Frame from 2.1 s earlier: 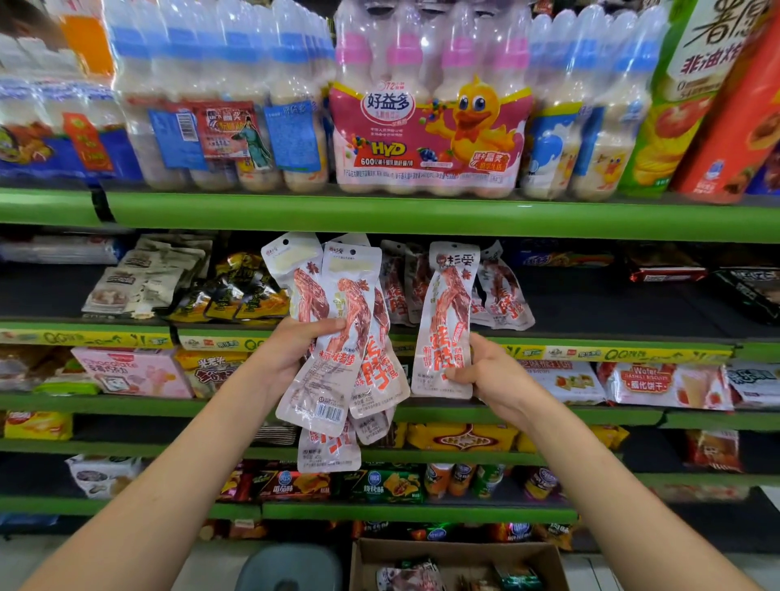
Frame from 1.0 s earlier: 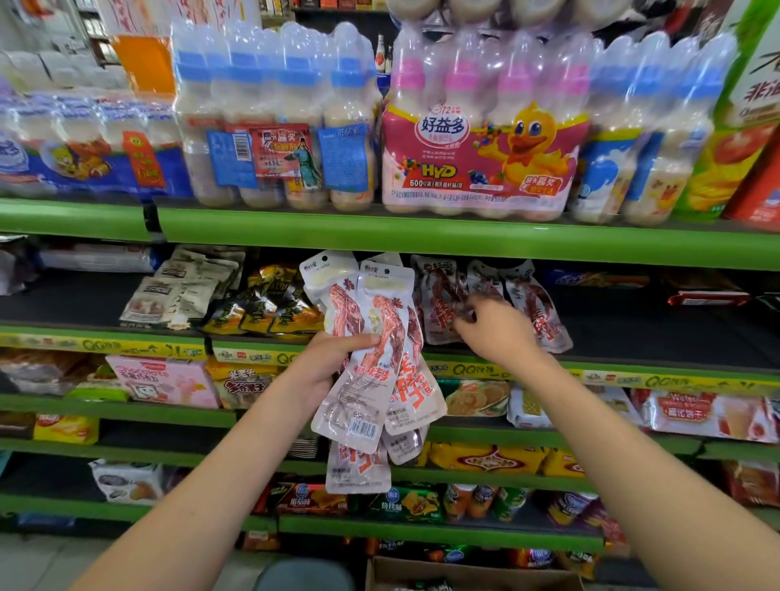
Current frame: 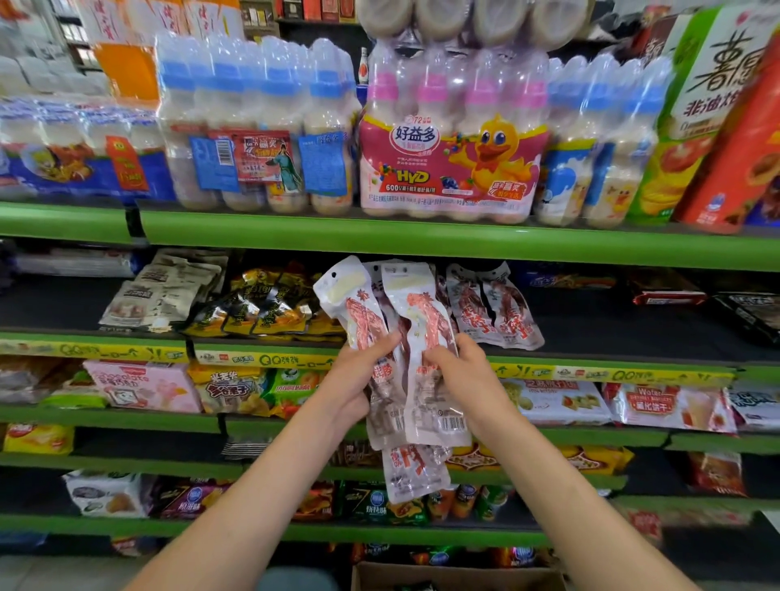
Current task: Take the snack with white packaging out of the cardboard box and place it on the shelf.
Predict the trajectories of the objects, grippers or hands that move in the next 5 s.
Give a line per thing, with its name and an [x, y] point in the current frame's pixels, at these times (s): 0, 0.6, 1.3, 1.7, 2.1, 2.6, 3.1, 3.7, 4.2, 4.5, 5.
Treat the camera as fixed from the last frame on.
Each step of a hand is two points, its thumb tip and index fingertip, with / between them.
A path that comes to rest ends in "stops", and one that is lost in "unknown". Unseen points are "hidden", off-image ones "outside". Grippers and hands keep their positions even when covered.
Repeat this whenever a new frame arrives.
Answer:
bunch of white snack pouches: [380, 372] [386, 368] [377, 368] [374, 365] [373, 363] [373, 360] [374, 360] [377, 359] [385, 358] [383, 356] [354, 355]
white snack pouch with red print: [428, 353] [463, 353] [429, 372] [432, 367] [429, 360] [428, 350] [430, 351] [434, 350] [438, 350] [432, 326] [425, 304]
left hand: [407, 329]/[392, 332] [398, 351]/[394, 334] [401, 348]/[397, 330] [395, 343]/[391, 324] [392, 339]/[388, 321] [390, 335]/[384, 317] [394, 335]/[388, 316] [395, 331]/[390, 313] [405, 332]/[398, 315] [401, 329]/[390, 311] [361, 330]/[354, 313]
right hand: [427, 343]/[435, 330] [451, 358]/[448, 342] [435, 384]/[435, 334] [437, 380]/[441, 330] [436, 380]/[442, 319] [430, 397]/[441, 307] [432, 401]/[445, 309] [436, 402]/[451, 308] [441, 378]/[438, 355] [415, 372]/[434, 331] [439, 296]/[458, 279]

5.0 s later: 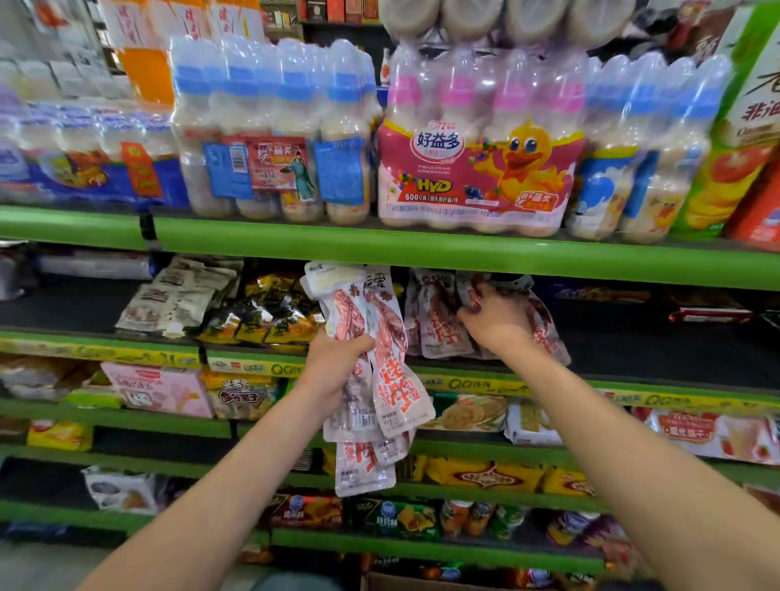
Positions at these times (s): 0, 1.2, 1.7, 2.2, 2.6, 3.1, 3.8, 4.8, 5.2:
bunch of white snack pouches: [367, 369] [419, 377] [412, 374] [416, 374] [405, 372] [406, 373] [407, 368] [400, 364] [400, 366]
white snack pouch with red print: [442, 317] [504, 324] stops
white snack pouch with red print: [392, 353] [464, 364] [458, 364] [466, 364] [508, 368] [525, 362] [540, 307] [519, 321] [518, 323]
left hand: [375, 343]/[368, 325] [441, 350]/[430, 329] [434, 347]/[425, 324] [442, 346]/[429, 321] [428, 340]/[405, 319] [428, 339]/[404, 319] [423, 332]/[397, 322] [418, 323]/[392, 311] [417, 322]/[390, 318]
right hand: [458, 308]/[478, 290] [455, 396]/[472, 380] [477, 423]/[475, 425] [479, 424]/[467, 423] [520, 417]/[508, 412] [541, 419]/[527, 408] [551, 332]/[545, 322] [527, 315]/[530, 299] [494, 341]/[500, 325]

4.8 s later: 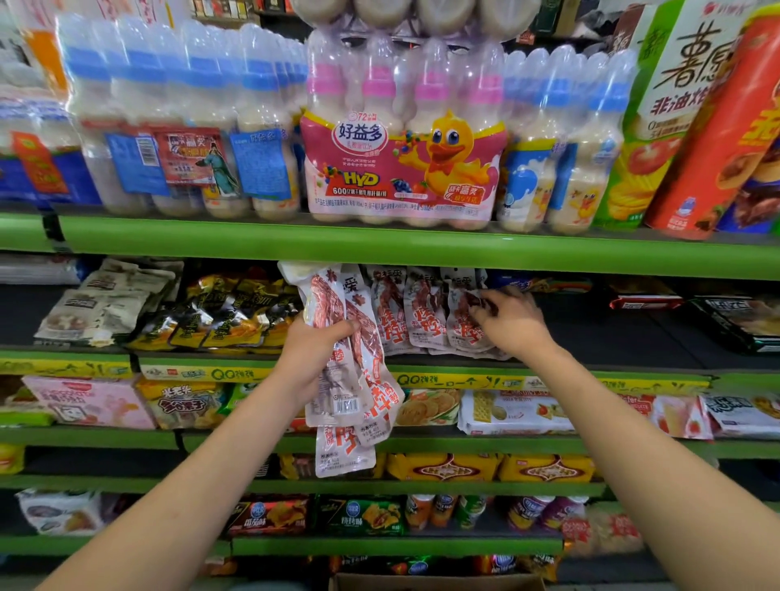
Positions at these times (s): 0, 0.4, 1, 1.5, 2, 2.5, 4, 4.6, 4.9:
bunch of white snack pouches: [345, 363] [342, 365] [362, 370] [357, 376] [335, 378] [318, 378] [287, 370] [289, 363] [290, 362]
white snack pouch with red print: hidden [369, 363] [396, 365] [397, 379] [429, 383] [412, 397] [385, 378] [388, 310] [371, 309]
white snack pouch with red print: hidden hidden hidden hidden [355, 369] [340, 375] [309, 365] [307, 354] [310, 351]
left hand: [362, 320]/[337, 309] [360, 320]/[331, 316] [392, 329]/[370, 316] [377, 352]/[385, 340] [351, 346]/[347, 334] [334, 348]/[334, 332] [298, 336]/[301, 324] [298, 326]/[296, 320] [301, 327]/[295, 321]
right hand: [474, 308]/[478, 292] [442, 335]/[451, 319] [376, 358]/[378, 347] [387, 388]/[383, 357] [432, 382]/[425, 359] [446, 368]/[407, 368] [390, 418]/[388, 362] [398, 312]/[403, 280] [389, 298]/[387, 275]

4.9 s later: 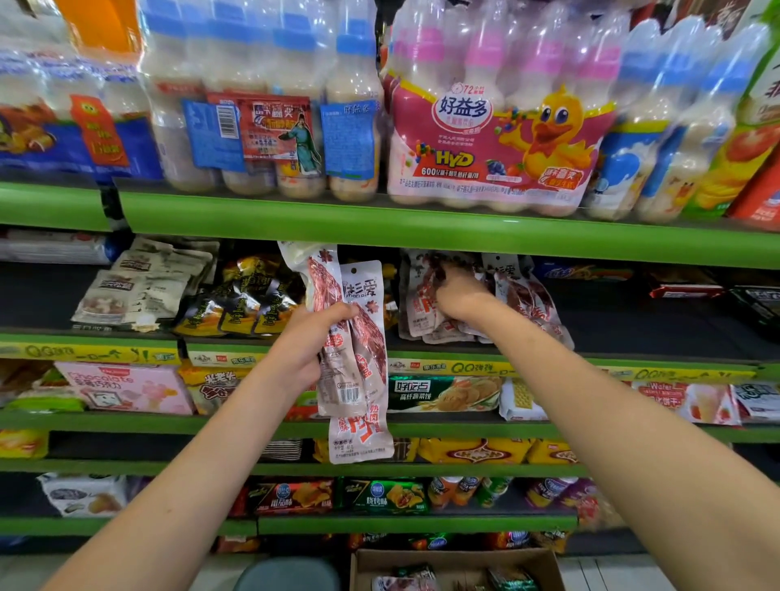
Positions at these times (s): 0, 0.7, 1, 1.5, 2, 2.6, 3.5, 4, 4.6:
bunch of white snack pouches: [349, 350] [365, 351] [383, 346] [393, 351] [381, 354] [377, 349] [346, 348] stops
white snack pouch with red print: [368, 339] [382, 336] [414, 337] [435, 342] [442, 365] [432, 385] [458, 364] [463, 362] [487, 351]
left hand: [361, 314]/[350, 307] [373, 309]/[358, 310] [395, 311]/[364, 301] [411, 326]/[399, 311] [399, 351]/[400, 326] [406, 350]/[396, 323] [370, 347]/[357, 319] [368, 349]/[355, 319] [363, 344]/[351, 315]
right hand: [442, 284]/[436, 260] [408, 305]/[406, 301] [398, 371]/[387, 342] [427, 368]/[410, 359] [454, 364]/[429, 361] [435, 401]/[418, 395] [462, 430]/[453, 402] [468, 427]/[460, 399] [497, 389]/[485, 373]

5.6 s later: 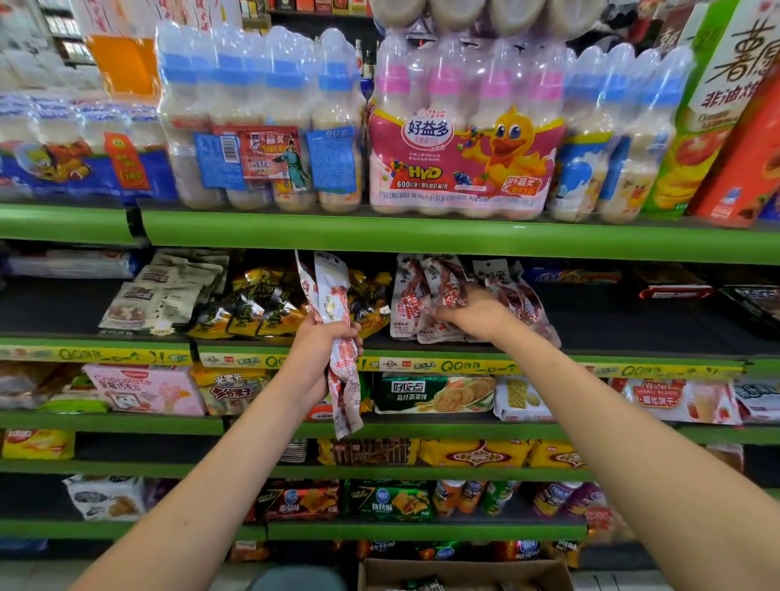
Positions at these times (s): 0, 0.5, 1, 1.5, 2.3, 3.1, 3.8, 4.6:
bunch of white snack pouches: [336, 339] [350, 338] [386, 333] [397, 365] [398, 351] [404, 350] [402, 351] [391, 357]
white snack pouch with red print: [447, 295] [445, 295] [474, 305] stops
white snack pouch with red print: hidden hidden [404, 336] [434, 338] [457, 344] [450, 349] [443, 349] [438, 356]
left hand: [357, 333]/[346, 312] [370, 324]/[363, 309] [400, 314]/[400, 303] [405, 325]/[416, 331] [406, 316]/[412, 308] [422, 334]/[418, 308] [419, 331]/[419, 312] [411, 331]/[409, 309]
right hand: [425, 309]/[440, 303] [433, 298]/[453, 291] [373, 379]/[408, 320] [435, 366]/[430, 332] [462, 367]/[449, 355] [458, 370]/[433, 364] [425, 399]/[434, 349] [451, 374]/[419, 370]

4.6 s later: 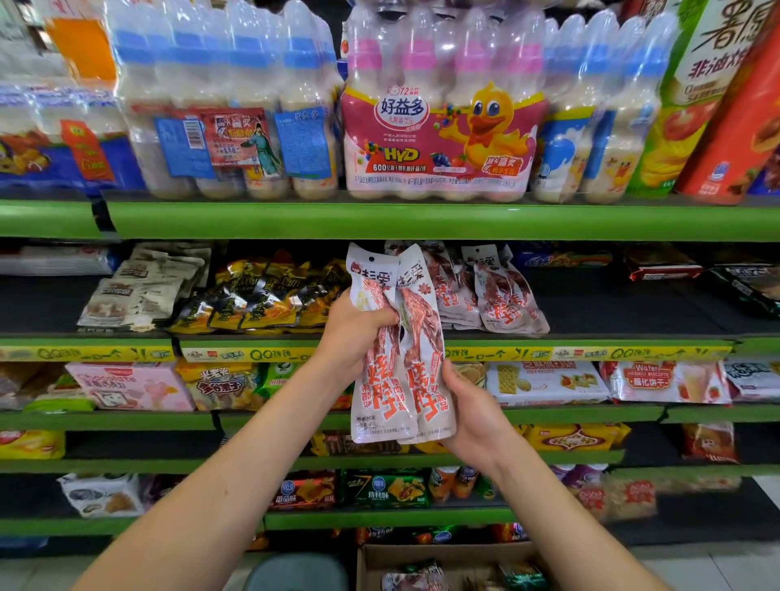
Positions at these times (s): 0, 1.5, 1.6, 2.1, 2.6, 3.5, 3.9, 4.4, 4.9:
bunch of white snack pouches: [378, 347] [437, 327] [437, 313] [471, 279] [457, 281] [437, 286] hidden hidden hidden
white snack pouch with red print: [424, 345] [470, 304] [489, 304] [504, 285] [496, 285] [487, 289] hidden hidden hidden
left hand: [396, 320]/[393, 297] [432, 324]/[434, 316] [433, 312]/[437, 302] [469, 267]/[463, 270] [499, 286]/[489, 271] [454, 506]/[458, 502] outside outside outside
right hand: [436, 363]/[405, 359] [467, 319]/[454, 315] [490, 303]/[477, 306] [517, 288]/[519, 283] [519, 297]/[503, 287] [540, 530]/[530, 522] outside outside outside

